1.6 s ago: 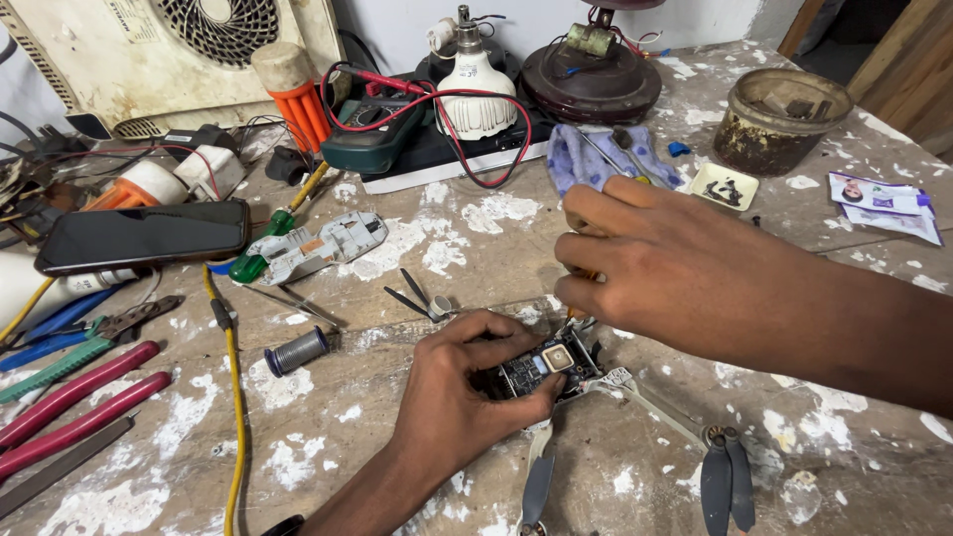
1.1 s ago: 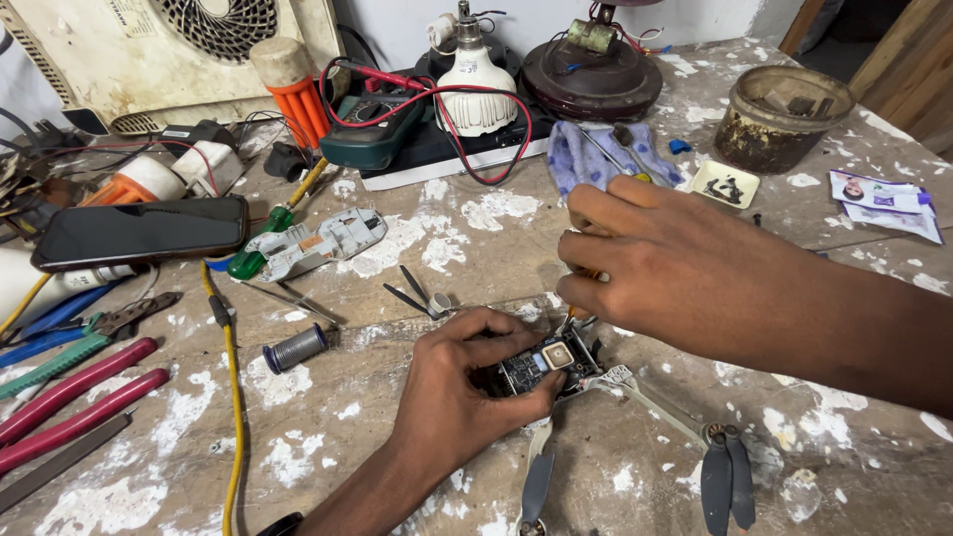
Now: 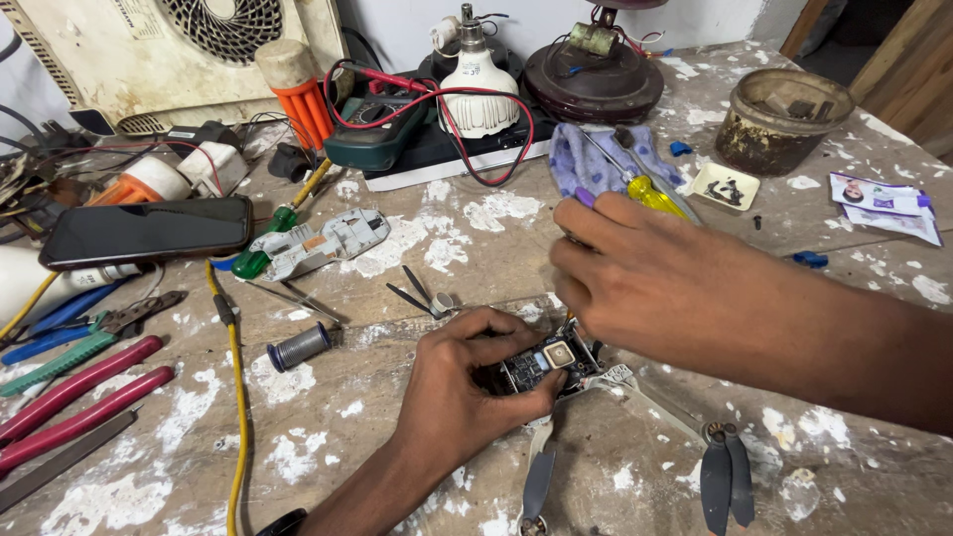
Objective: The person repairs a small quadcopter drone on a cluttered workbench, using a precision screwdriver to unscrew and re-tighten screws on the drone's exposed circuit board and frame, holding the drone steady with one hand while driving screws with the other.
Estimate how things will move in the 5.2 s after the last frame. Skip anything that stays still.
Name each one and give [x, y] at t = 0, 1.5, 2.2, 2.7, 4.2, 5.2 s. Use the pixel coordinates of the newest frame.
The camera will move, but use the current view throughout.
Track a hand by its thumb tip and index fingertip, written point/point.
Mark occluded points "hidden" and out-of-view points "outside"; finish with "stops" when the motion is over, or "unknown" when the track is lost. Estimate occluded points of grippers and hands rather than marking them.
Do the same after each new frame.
orange precision screwdriver: [573, 305] [593, 229] [602, 270] [602, 276] [616, 297] [626, 292]
black circuit board with square GPS antenna: [546, 362] [532, 342] [517, 325] [529, 332] [532, 338] [561, 352]
left hand: [552, 386]/[543, 337] [537, 368]/[521, 319] [526, 347]/[507, 300] [542, 358]/[513, 306] [544, 372]/[528, 319] [556, 399]/[549, 317]
right hand: [634, 296]/[595, 269] [611, 263]/[575, 219] [554, 319]/[561, 330] [563, 324]/[573, 338] [580, 345]/[582, 359] [594, 331]/[615, 350]

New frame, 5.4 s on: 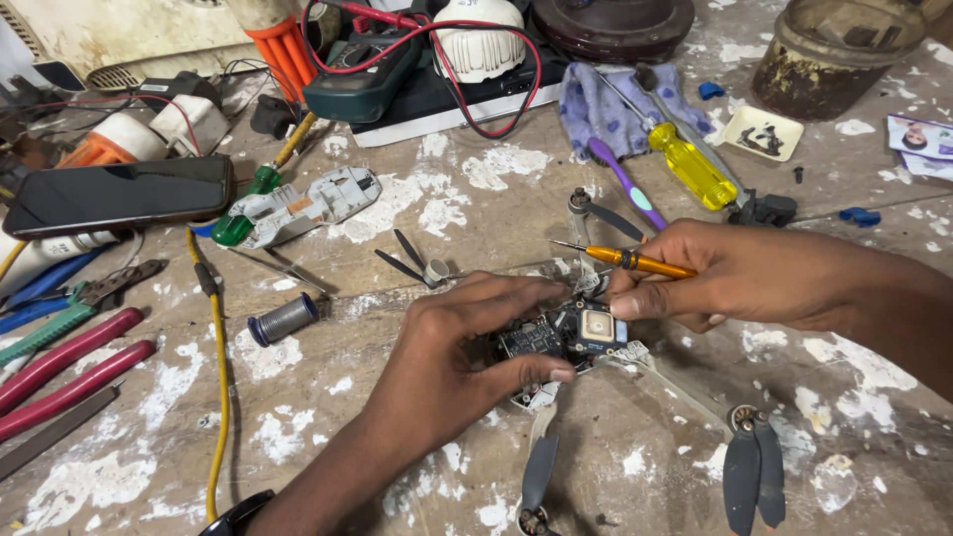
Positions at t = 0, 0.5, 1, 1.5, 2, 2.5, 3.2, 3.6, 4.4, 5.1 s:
orange precision screwdriver: [640, 262] [628, 255] [636, 262] [636, 274] [630, 286] [627, 281] [625, 279] [626, 283] [618, 288] [618, 290]
left hand: [566, 381]/[562, 293] [561, 367]/[560, 299] [557, 362]/[557, 301] [549, 344]/[552, 297] [536, 331]/[544, 309] [542, 331]/[553, 310] [542, 327]/[552, 307] [548, 328]/[558, 309] [562, 355]/[554, 312] [571, 357]/[554, 312]
right hand: [606, 312]/[629, 332] [614, 308]/[620, 314] [595, 357]/[588, 301] [602, 357]/[569, 295] [603, 366]/[569, 301] [603, 360]/[570, 294] [614, 357]/[572, 295] [609, 361]/[580, 290] [602, 369]/[563, 295] [609, 365]/[569, 303]

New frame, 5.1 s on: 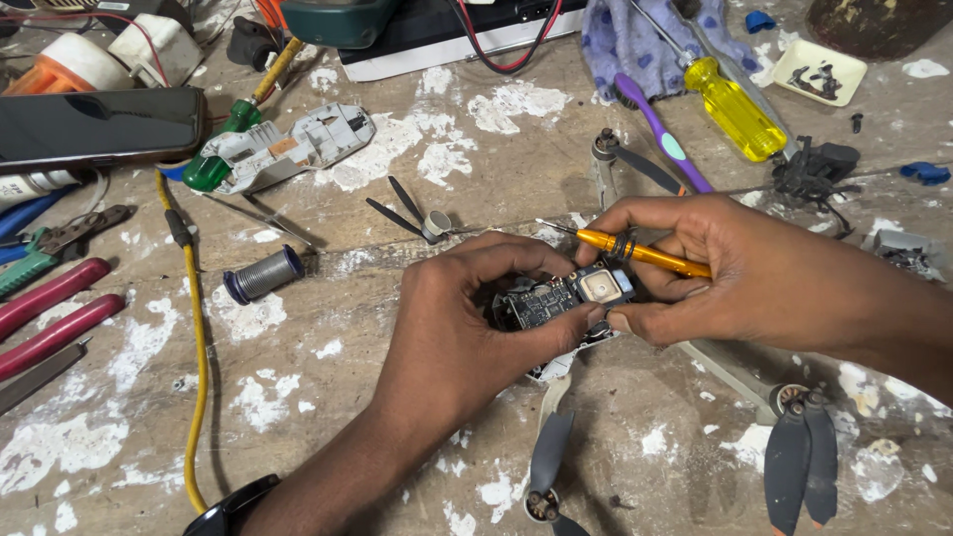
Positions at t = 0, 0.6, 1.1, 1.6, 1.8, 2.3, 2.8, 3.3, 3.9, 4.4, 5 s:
orange precision screwdriver: [642, 253] [646, 261] [647, 266] [646, 268] [647, 269] [644, 270] [643, 273] [642, 269] [647, 274] stops
left hand: [589, 327]/[570, 276] [586, 329]/[564, 269] [585, 329]/[563, 272] [589, 330]/[566, 272] [587, 330]/[565, 271] [586, 328]/[563, 272] [584, 331]/[565, 275] [588, 327]/[566, 269] [586, 326]/[567, 271] [582, 323]/[566, 267] [587, 338]/[581, 307]
right hand: [627, 336]/[584, 266] [629, 344]/[590, 268] [621, 337]/[587, 266] [618, 337]/[584, 266] [627, 337]/[595, 268] [618, 339]/[584, 267] [609, 335]/[583, 269] [618, 335]/[586, 267] [627, 339]/[598, 275] [621, 339]/[607, 293] [621, 341]/[612, 298]

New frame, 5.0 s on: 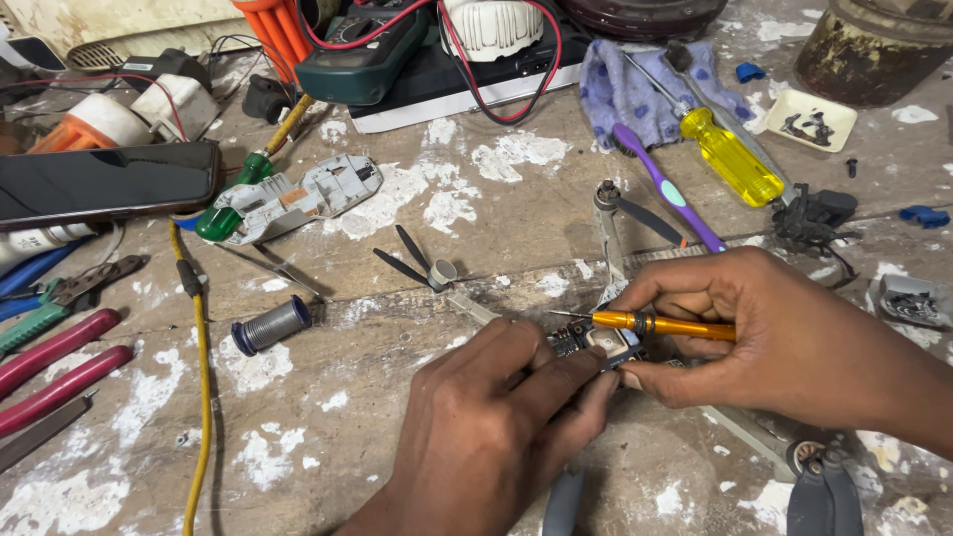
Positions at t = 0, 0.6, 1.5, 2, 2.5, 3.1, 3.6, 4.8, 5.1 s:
orange precision screwdriver: [660, 325] [659, 322] [656, 299] [670, 278] [789, 370] [771, 306] [746, 296] [751, 216] [711, 376]
grey quadcopter drone: [584, 366] [584, 367] [592, 366] [593, 365] [595, 367] [596, 367] [592, 363] [565, 318] [564, 311]
black circuit board with square GPS antenna: [588, 350] [588, 358] [589, 348] [594, 350] [596, 350] [596, 351] [592, 347] [560, 286] [559, 283]
left hand: [599, 394]/[592, 362] [577, 403]/[586, 365] [575, 407]/[575, 369] [580, 408]/[574, 372] [582, 410]/[574, 371] [591, 422]/[573, 365] [581, 416]/[579, 351] [541, 324]/[524, 325] [540, 316]/[544, 286]
right hand: [634, 392]/[622, 347] [634, 368]/[613, 335] [631, 348]/[603, 323] [665, 308]/[638, 267] [801, 394]/[744, 396] [780, 345]/[754, 348] [782, 388]/[736, 344] [733, 277]/[747, 286] [769, 389]/[748, 381]

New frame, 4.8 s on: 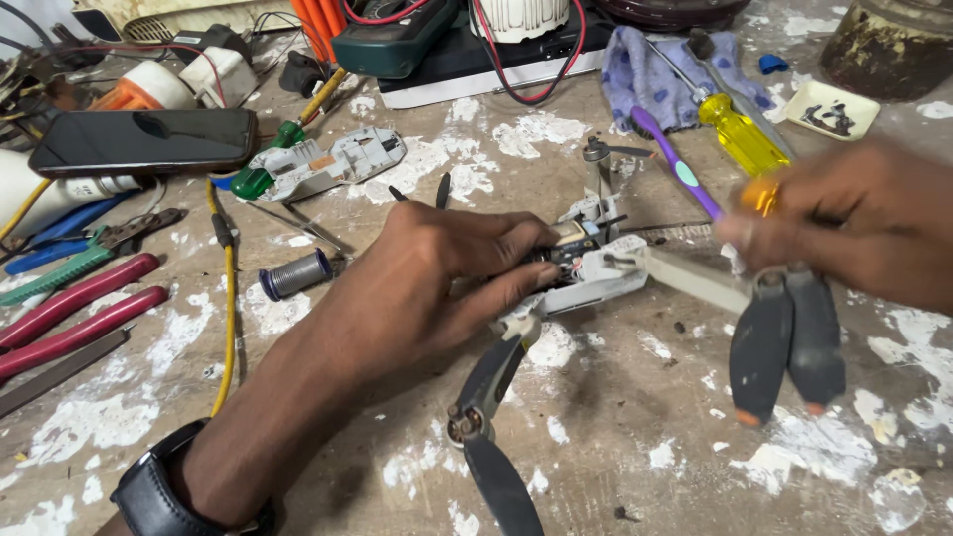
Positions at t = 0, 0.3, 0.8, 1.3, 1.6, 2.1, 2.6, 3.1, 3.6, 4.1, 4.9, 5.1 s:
orange precision screwdriver: [759, 198] [708, 345] [590, 353] [569, 332] [562, 350] [554, 358] [532, 451] [569, 344] [599, 257] [606, 277] [584, 271] [582, 276]
grey quadcopter drone: [566, 274] [564, 262] [558, 243] [561, 250] [561, 253] [560, 265] [573, 282] [565, 310] [566, 313] stops
black circuit board with square GPS antenna: [563, 243] [560, 234] [548, 216] [550, 221] [552, 225] [553, 229] [566, 255] [574, 287] [571, 294] [573, 297] [569, 304] [569, 304]
left hand: [542, 276]/[527, 281] [540, 263]/[546, 239] [526, 240]/[525, 220] [530, 246]/[532, 225] [531, 251]/[524, 238] [539, 263]/[533, 242] [550, 302]/[542, 282] [552, 337]/[551, 294] [527, 347]/[550, 296] [527, 351]/[555, 294] [557, 346]/[553, 300] [561, 345]/[553, 300]
right hand: [738, 257]/[753, 268] [764, 358]/[744, 350] [643, 390]/[603, 390] [612, 379]/[568, 358] [605, 391]/[567, 366] [608, 395]/[567, 372] [577, 466]/[548, 413] [665, 507]/[643, 479] [635, 319]/[620, 296] [652, 327]/[621, 296] [604, 331]/[581, 296] [616, 334]/[579, 297]

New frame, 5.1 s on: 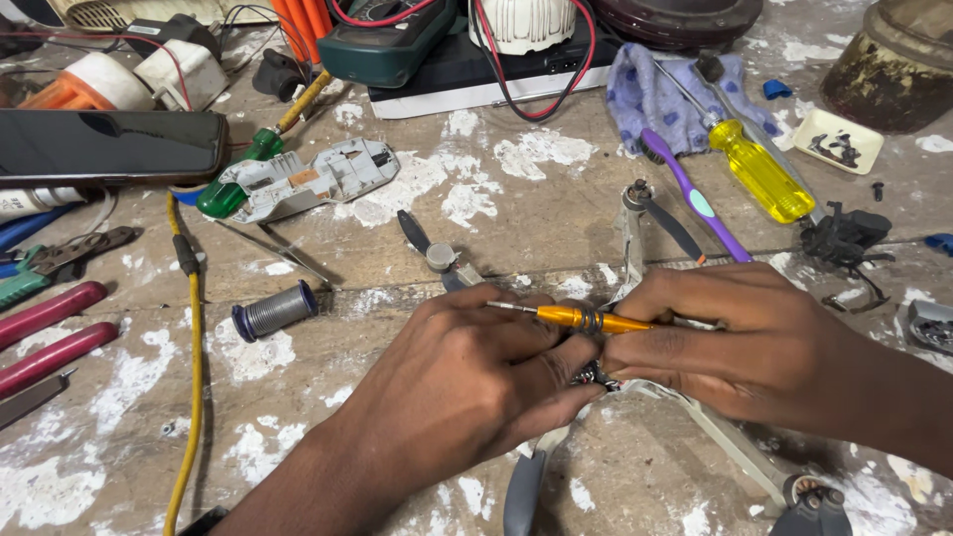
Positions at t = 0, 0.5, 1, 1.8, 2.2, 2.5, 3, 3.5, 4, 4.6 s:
orange precision screwdriver: [606, 322] [599, 317] [600, 332] [605, 300] [641, 262] [642, 258] [623, 327] [634, 313] [644, 291] [641, 315]
right hand: [642, 384]/[607, 348] [661, 377]/[601, 343] [674, 385]/[608, 349] [647, 380]/[627, 358] [672, 311]/[659, 314] [663, 305]/[656, 311] [631, 393]/[611, 358] [640, 377]/[626, 345] [644, 359]/[629, 325] [649, 382]/[633, 348]

